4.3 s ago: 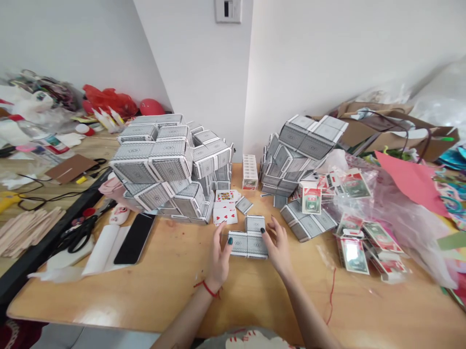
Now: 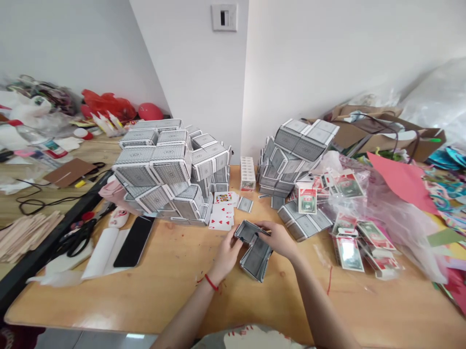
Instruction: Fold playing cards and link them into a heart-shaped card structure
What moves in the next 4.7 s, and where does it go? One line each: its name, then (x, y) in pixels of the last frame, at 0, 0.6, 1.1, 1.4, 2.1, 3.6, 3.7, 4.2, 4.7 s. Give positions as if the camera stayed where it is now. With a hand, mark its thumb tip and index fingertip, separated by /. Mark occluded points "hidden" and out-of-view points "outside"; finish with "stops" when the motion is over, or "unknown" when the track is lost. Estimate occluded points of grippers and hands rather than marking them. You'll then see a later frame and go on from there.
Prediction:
heart-shaped card structure: (254, 249) (249, 251) (249, 254) (251, 251) (249, 251) (247, 255) (249, 255) (243, 250) (246, 252)
left hand: (240, 240)/(241, 225) (238, 228)/(244, 222) (241, 226)/(243, 219) (248, 244)/(242, 236) (245, 244)/(242, 241) (243, 243)/(244, 239) (241, 243)/(245, 227) (234, 230)/(243, 226) (235, 232)/(245, 227)
right hand: (261, 235)/(253, 227) (258, 230)/(249, 226) (252, 228)/(245, 221) (257, 227)/(255, 225) (258, 231)/(246, 221) (255, 232)/(255, 232) (261, 233)/(260, 232) (249, 241)/(248, 242) (250, 236)/(248, 235)

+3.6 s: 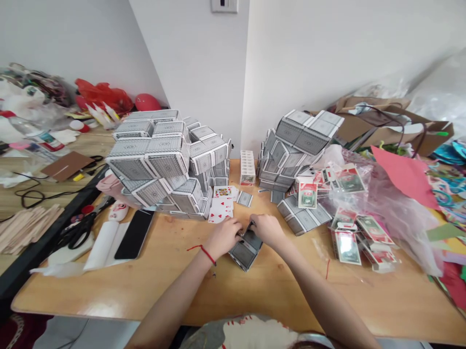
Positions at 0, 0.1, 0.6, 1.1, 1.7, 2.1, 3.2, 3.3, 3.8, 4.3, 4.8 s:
heart-shaped card structure: (245, 249) (248, 249) (242, 244) (244, 246) (246, 249) (255, 247) (242, 251) (242, 251) (247, 245) (244, 238) (247, 238)
left hand: (241, 237)/(243, 234) (240, 237)/(244, 222) (232, 225)/(242, 221) (234, 227)/(244, 222) (240, 225)/(246, 217) (239, 240)/(245, 225) (230, 229)/(238, 226) (230, 230)/(238, 226) (233, 230)/(238, 226) (233, 231)/(233, 226) (230, 223)/(232, 216)
right hand: (253, 226)/(254, 226) (260, 227)/(259, 227) (248, 235)/(247, 237) (249, 230)/(247, 229) (250, 228)/(250, 228) (254, 224)/(248, 210) (246, 223)/(245, 226) (245, 224)/(244, 226) (257, 213)/(252, 206) (251, 236)/(251, 226) (259, 227)/(259, 213)

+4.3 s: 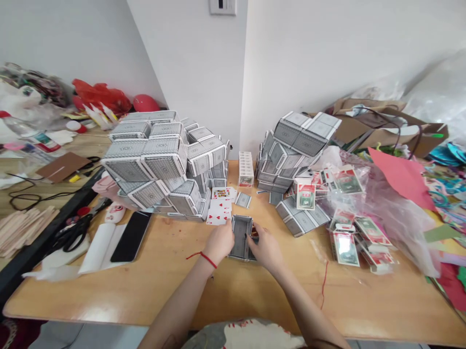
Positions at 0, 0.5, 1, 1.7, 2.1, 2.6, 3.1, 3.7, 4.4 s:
heart-shaped card structure: (242, 239) (245, 239) (244, 238) (249, 235) (248, 237) (241, 249) (238, 256) (239, 254) (246, 247)
left hand: (231, 232)/(231, 227) (228, 224)/(230, 217) (232, 225)/(233, 211) (227, 212)/(237, 209) (232, 219)/(238, 215) (217, 228)/(229, 227) (214, 233)/(225, 233) (215, 231)/(226, 230) (224, 214)/(227, 213)
right hand: (249, 237)/(250, 227) (257, 228)/(258, 214) (262, 229)/(257, 224) (274, 221)/(268, 213) (266, 223)/(260, 216) (255, 216)/(251, 215) (224, 225)/(221, 207) (228, 214)/(226, 203) (246, 204)/(247, 193)

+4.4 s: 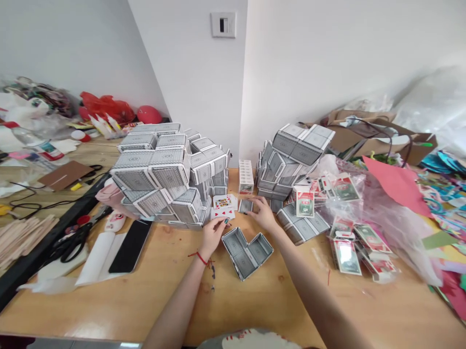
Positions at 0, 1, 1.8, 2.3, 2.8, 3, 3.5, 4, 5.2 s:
folded grey playing card: (246, 207) (247, 203) (247, 210) (247, 211) (248, 214) (248, 215) (245, 218) (244, 218) (229, 207)
red hearts playing card: (224, 212) (230, 212) (233, 215) (234, 215) (239, 218) (240, 218) (240, 222) (240, 222) (236, 215)
left hand: (225, 222)/(228, 220) (226, 212)/(229, 210) (228, 209)/(231, 207) (230, 210)/(233, 207) (234, 213)/(238, 211) (235, 213)/(239, 213) (239, 214)/(241, 212) (241, 215)/(242, 215) (236, 213)/(225, 195)
right hand: (247, 212)/(248, 201) (250, 213)/(252, 198) (254, 211)/(253, 199) (254, 212)/(253, 200) (251, 211)/(253, 204) (248, 214)/(250, 204) (245, 217)/(243, 206) (248, 215)/(244, 207) (261, 211)/(262, 199)

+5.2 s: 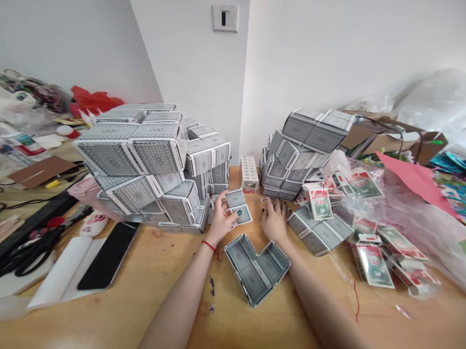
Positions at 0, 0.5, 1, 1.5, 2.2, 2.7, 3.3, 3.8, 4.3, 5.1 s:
folded grey playing card: (235, 200) (234, 204) (224, 199) (224, 200) (231, 204) (235, 213) stops
red hearts playing card: (242, 213) (246, 215) (240, 203) (240, 203) (246, 211) (244, 216) stops
folded grey playing card: hidden (260, 207) (259, 209) (258, 210) (260, 214) (256, 216) stops
left hand: (240, 213)/(227, 192) (239, 213)/(226, 201) (227, 202)/(225, 201) (227, 202)/(225, 201) (238, 211)/(237, 207) (236, 210)/(235, 207) (235, 209)/(235, 207) (233, 209)/(237, 205) stops
right hand: (268, 212)/(268, 198) (260, 213)/(265, 200) (261, 212)/(261, 204) (259, 212)/(259, 203) (261, 212)/(258, 205) (255, 215)/(252, 207) (251, 216)/(248, 208) (251, 216)/(255, 212) stops

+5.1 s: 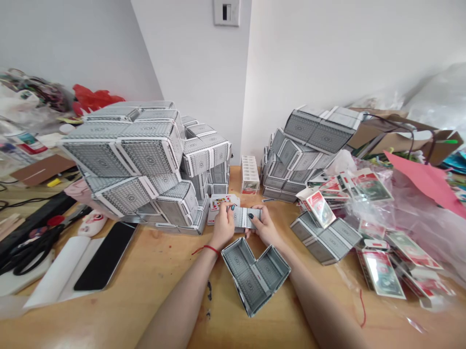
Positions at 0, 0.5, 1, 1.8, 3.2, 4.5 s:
folded grey playing card: (253, 217) (253, 216) (256, 213) (266, 216) hidden hidden
face playing card: (218, 204) hidden hidden (233, 204) (244, 215) (247, 212)
left hand: (230, 210)/(233, 206) (235, 211)/(236, 205) (234, 211)/(230, 198) (228, 210)/(232, 203) (234, 215)/(241, 219) (237, 211)/(239, 204)
right hand: (251, 216)/(254, 211) (251, 216)/(253, 208) (253, 219)/(258, 207) (240, 231)/(241, 216) (256, 213)/(254, 216) (254, 213)/(253, 217)

